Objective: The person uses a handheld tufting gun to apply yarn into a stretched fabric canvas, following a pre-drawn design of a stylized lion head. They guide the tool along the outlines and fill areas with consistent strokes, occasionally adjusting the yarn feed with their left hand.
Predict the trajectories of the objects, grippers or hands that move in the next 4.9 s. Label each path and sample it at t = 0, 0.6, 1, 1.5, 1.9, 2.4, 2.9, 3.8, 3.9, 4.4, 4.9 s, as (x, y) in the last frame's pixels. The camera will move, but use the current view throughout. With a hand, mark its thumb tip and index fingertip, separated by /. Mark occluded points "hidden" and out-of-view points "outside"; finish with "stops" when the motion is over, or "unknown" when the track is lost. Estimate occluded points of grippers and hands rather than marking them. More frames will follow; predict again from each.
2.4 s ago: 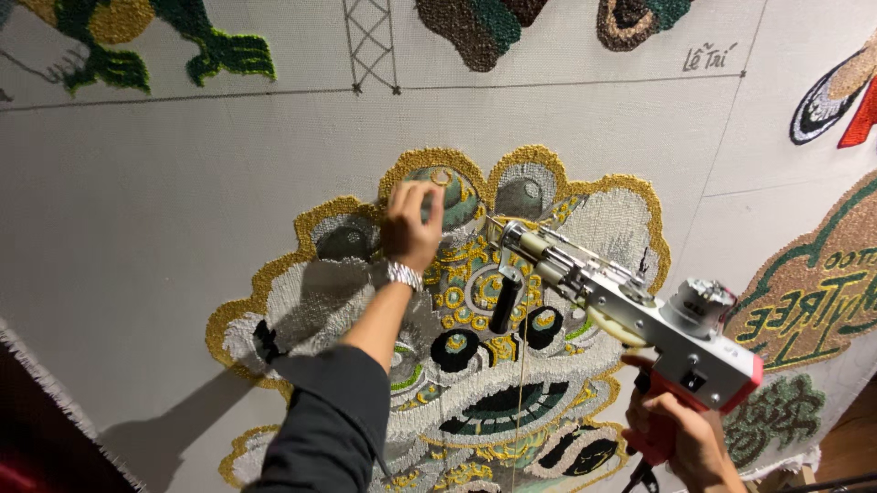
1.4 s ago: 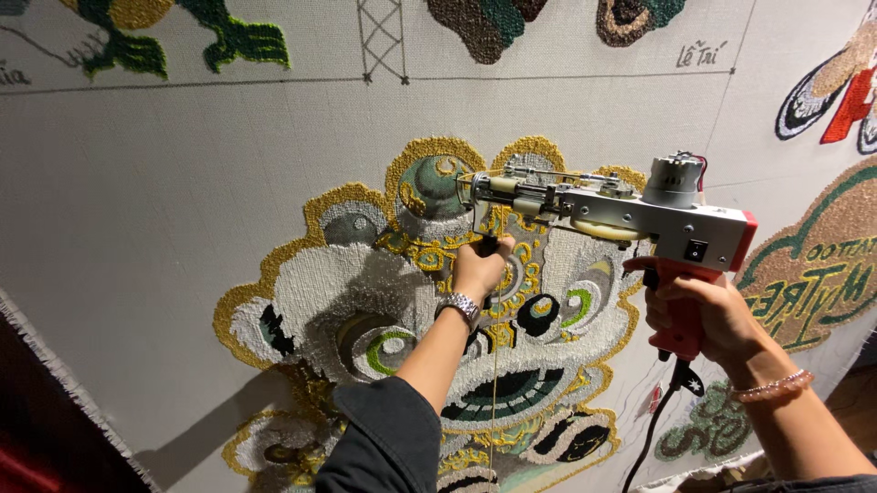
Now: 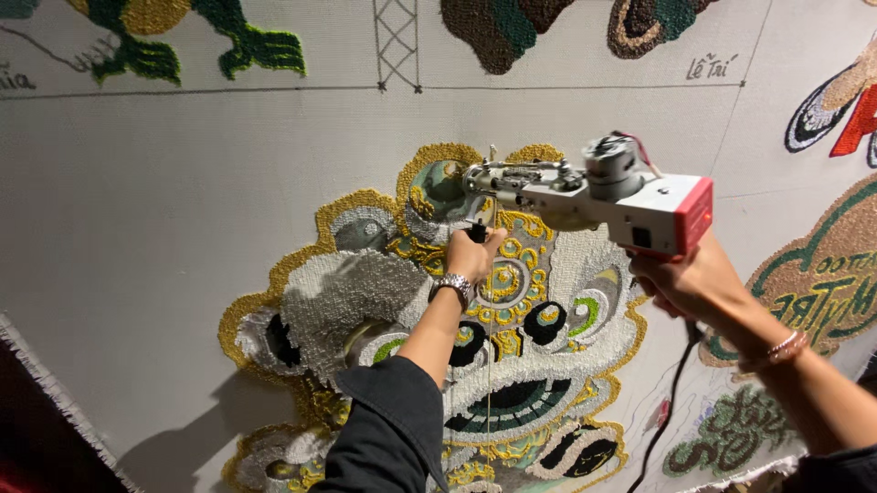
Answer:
silver and red tufting gun: (603, 203) (575, 197) (574, 197) (566, 199) (565, 199) (564, 201) (571, 208) (575, 206) (576, 205) (634, 236) (653, 256)
left hand: (505, 229)/(493, 245) (499, 216)/(477, 241) (499, 210)/(477, 247) (492, 211)/(476, 237) (492, 212)/(462, 238) (489, 217)/(477, 237) (482, 215)/(468, 232) (481, 218)/(468, 226) (481, 216)/(470, 225) (523, 244)/(521, 251) (539, 260)/(537, 265)
right hand: (636, 262)/(632, 251) (642, 230)/(621, 181) (637, 233)/(615, 181) (627, 237)/(611, 193) (618, 237)/(635, 218) (603, 244)/(612, 224) (590, 268)/(589, 263) (559, 271)/(553, 271) (560, 271)/(551, 266) (658, 313)/(639, 306) (673, 340)/(657, 338)

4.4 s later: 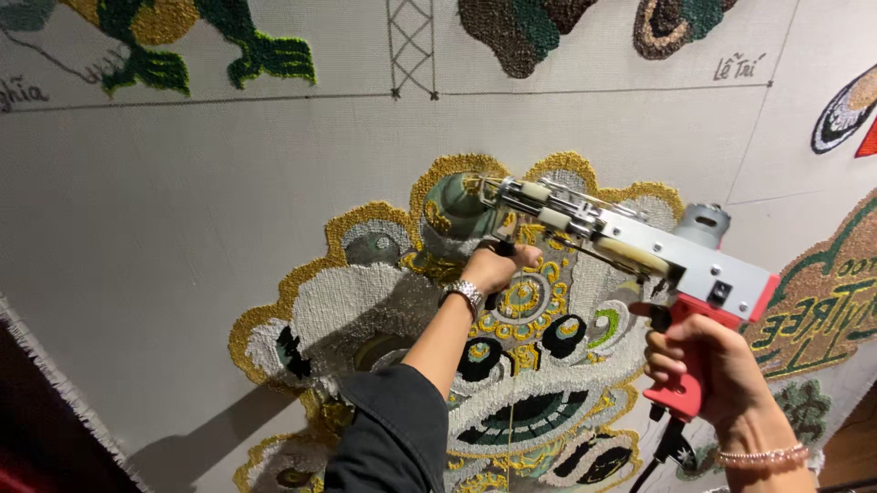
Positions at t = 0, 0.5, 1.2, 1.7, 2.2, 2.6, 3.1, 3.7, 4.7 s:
silver and red tufting gun: (647, 249) (667, 271) (678, 285) (670, 283) (658, 273) (649, 263) (613, 232) (594, 227) (600, 233)
left hand: (532, 255)/(531, 262) (549, 272)/(547, 276) (475, 192)/(469, 194) (497, 235)/(490, 237) (538, 270)/(535, 271) (531, 267)/(525, 272) (508, 257)/(503, 261) (496, 262)/(489, 263) (478, 236)/(466, 246)
right hand: (672, 332)/(652, 323) (688, 359)/(671, 355) (696, 374)/(655, 350) (687, 371)/(649, 353) (672, 353)/(666, 356) (665, 345)/(669, 354) (616, 309)/(585, 294) (584, 303)/(561, 290) (583, 298)/(572, 294)

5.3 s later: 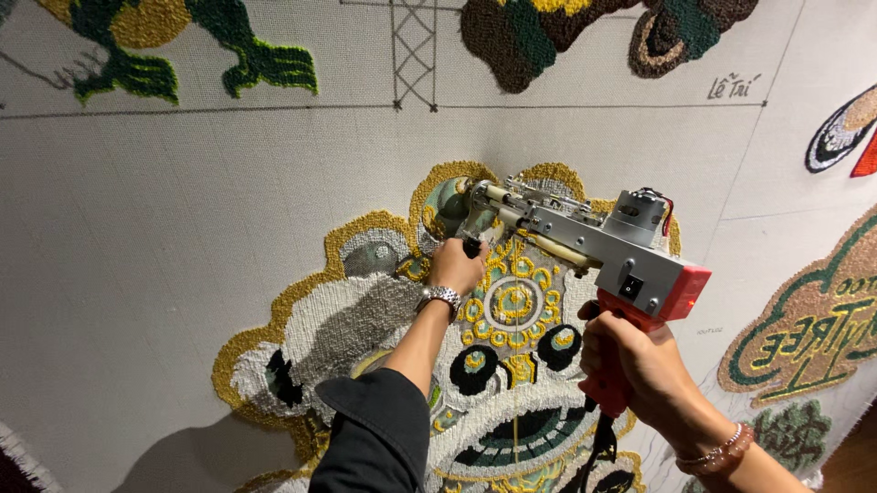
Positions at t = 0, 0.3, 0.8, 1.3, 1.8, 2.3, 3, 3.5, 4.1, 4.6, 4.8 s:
silver and red tufting gun: (596, 248) (594, 252) (588, 256) (653, 247) (722, 301) (665, 353) (684, 434) (719, 471) outside outside (690, 489)
left hand: (486, 248)/(476, 266) (490, 245)/(483, 263) (496, 238)/(493, 257) (537, 254)/(541, 255) (570, 302)/(594, 288) (558, 359)/(556, 362) (588, 452)/(576, 454) (606, 479)/(603, 491) (640, 488)/(607, 474) outside/(582, 468) (575, 486)/(566, 465)
right hand: (595, 316)/(589, 321) (592, 323)/(591, 320) (595, 317)/(595, 317) (686, 315)/(679, 294) (757, 389)/(709, 346) (696, 409)/(691, 403) (722, 478)/outside outside outside outside outside

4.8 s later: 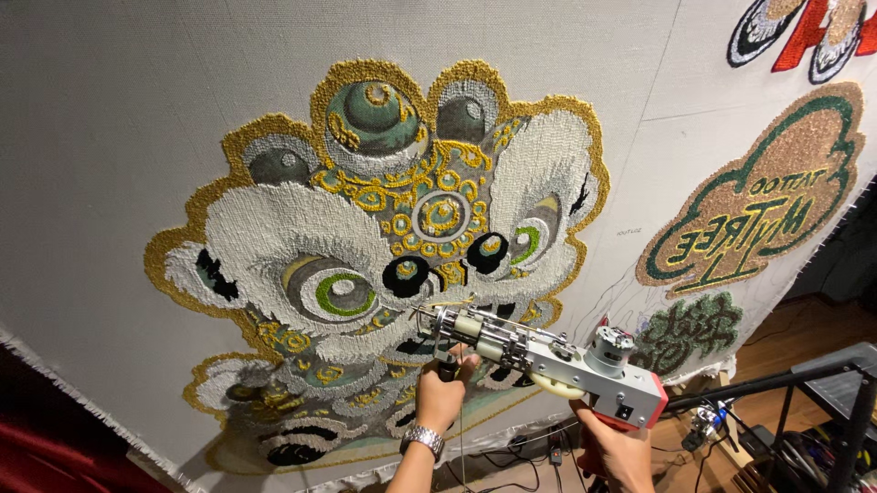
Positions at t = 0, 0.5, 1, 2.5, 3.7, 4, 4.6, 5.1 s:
silver and red tufting gun: (562, 367) (538, 363) (545, 353) (535, 363) (493, 401) (502, 419) (511, 414) (489, 393)
left hand: (467, 366)/(465, 350) (441, 366)/(447, 352) (456, 354)/(449, 372) (401, 324)/(415, 311) (378, 386)/(390, 389) (405, 387)/(414, 396) (436, 398)/(435, 403) (404, 391)/(397, 391)
right hand: (584, 410)/(590, 411) (555, 396)/(566, 395) (565, 387)/(573, 379) (556, 391)/(562, 394) (485, 363)/(477, 368) (458, 335)/(452, 349) (450, 389)/(439, 375) (469, 388)/(440, 373)

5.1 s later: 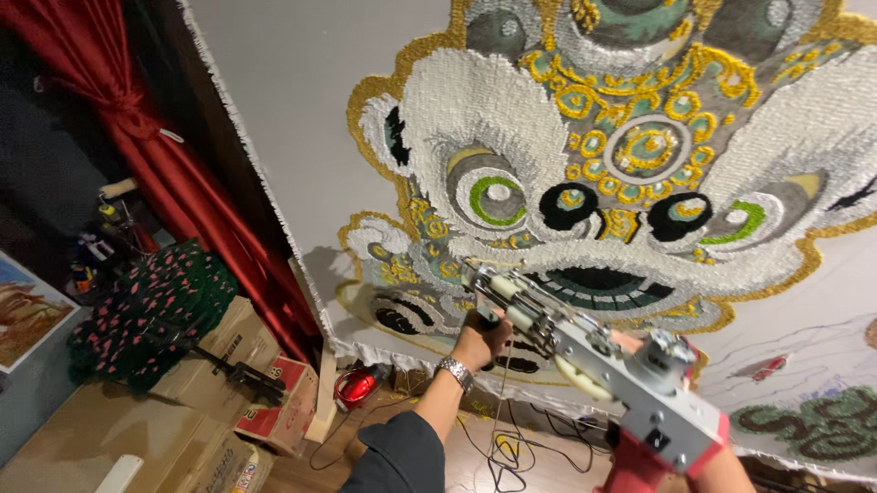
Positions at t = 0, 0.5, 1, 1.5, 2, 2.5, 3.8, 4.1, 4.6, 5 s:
silver and red tufting gun: (606, 373) (564, 315) (522, 317) (454, 321) (425, 319) (425, 317) (399, 295) (401, 296) (401, 294) (409, 298)
left hand: (509, 326)/(502, 322) (470, 294)/(470, 294) (444, 297)/(446, 299) (405, 286)/(407, 288) (391, 282)/(391, 284) (392, 281)/(391, 283) (367, 242)/(365, 240) (368, 242)/(367, 240) (367, 243)/(366, 242) (379, 247)/(370, 245)
right hand: (596, 354)/(566, 324) (592, 356)/(565, 359) (533, 358)/(524, 365) (435, 350)/(438, 360) (400, 345)/(403, 353) (397, 339)/(400, 352) (357, 313)/(361, 314) (359, 314)/(364, 316) (358, 312)/(362, 317) (363, 320)/(370, 314)

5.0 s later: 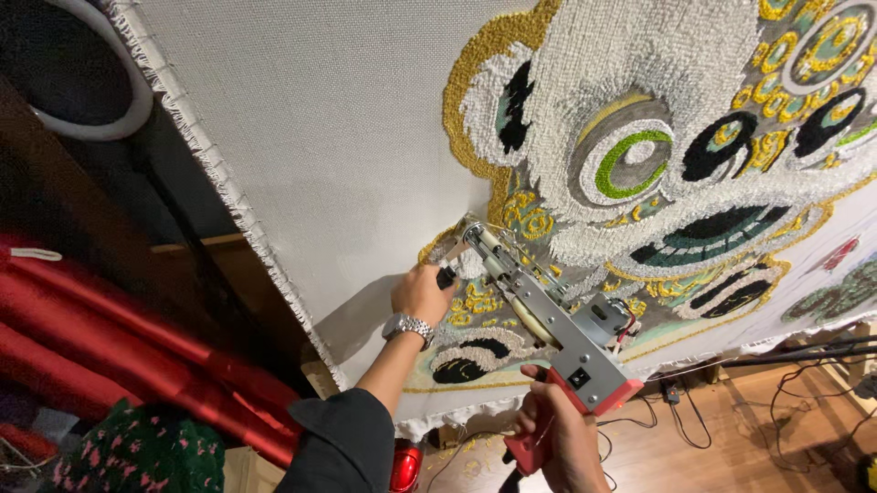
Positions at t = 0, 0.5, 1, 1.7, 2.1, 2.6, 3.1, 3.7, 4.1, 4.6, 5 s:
silver and red tufting gun: (559, 329) (622, 344) (640, 367) (661, 379) (665, 382) (650, 389) (628, 401) (641, 403) (630, 398) (647, 395) (707, 401)
left hand: (459, 281)/(439, 283) (527, 313)/(524, 316) (545, 327)/(540, 319) (461, 244)/(460, 246) (471, 271)/(470, 272) (538, 372)/(521, 333) (526, 366)/(518, 353) (526, 356)/(522, 348) (508, 358)/(508, 358) (516, 387)/(510, 388) (578, 406)/(566, 395)
right hand: (538, 386)/(525, 372) (625, 420)/(596, 397) (641, 447)/(616, 419) (657, 462)/(631, 428) (661, 464)/(633, 428) (665, 487)/(631, 450) outside/(614, 469) outside/(640, 479) outside/(644, 482) (694, 453)/(702, 468) (756, 458)/(764, 472)

